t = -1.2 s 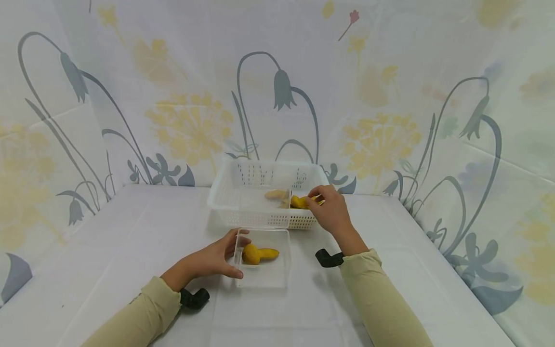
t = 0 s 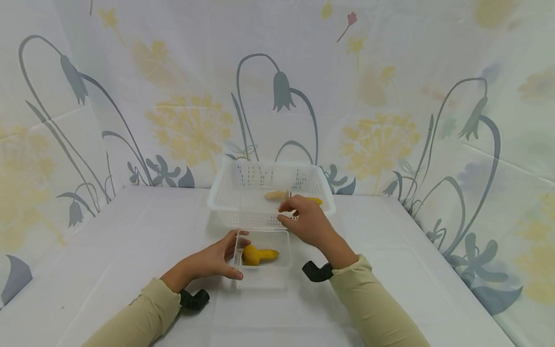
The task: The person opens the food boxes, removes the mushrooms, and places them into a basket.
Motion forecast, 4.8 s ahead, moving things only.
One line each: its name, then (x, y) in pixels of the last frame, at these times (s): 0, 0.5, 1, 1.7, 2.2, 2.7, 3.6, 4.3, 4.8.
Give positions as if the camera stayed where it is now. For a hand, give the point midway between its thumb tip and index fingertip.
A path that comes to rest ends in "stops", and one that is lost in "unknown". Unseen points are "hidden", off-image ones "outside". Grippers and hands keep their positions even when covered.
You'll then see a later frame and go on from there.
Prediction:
yellow mushroom: (258, 255) (258, 255) (258, 255) (258, 255) (255, 255) (255, 258) (256, 257) (257, 252) (259, 239)
right hand: (282, 215) (273, 222) (264, 231) (257, 249) (255, 256) (253, 261) (254, 258) (258, 250) (260, 237)

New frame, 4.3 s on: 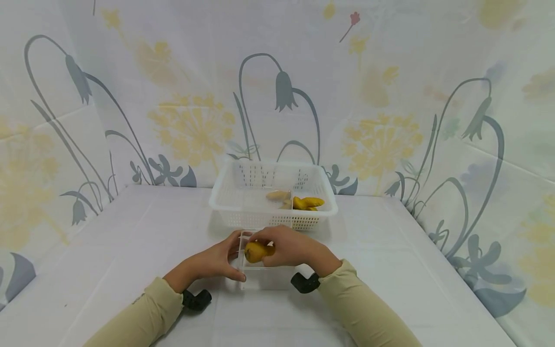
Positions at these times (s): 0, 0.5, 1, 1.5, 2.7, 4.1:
yellow mushroom: (258, 252) (260, 239) (274, 217) (294, 198) (303, 194) (301, 202)
right hand: (259, 250) (262, 237) (277, 215) (298, 197) (308, 194) (299, 201)

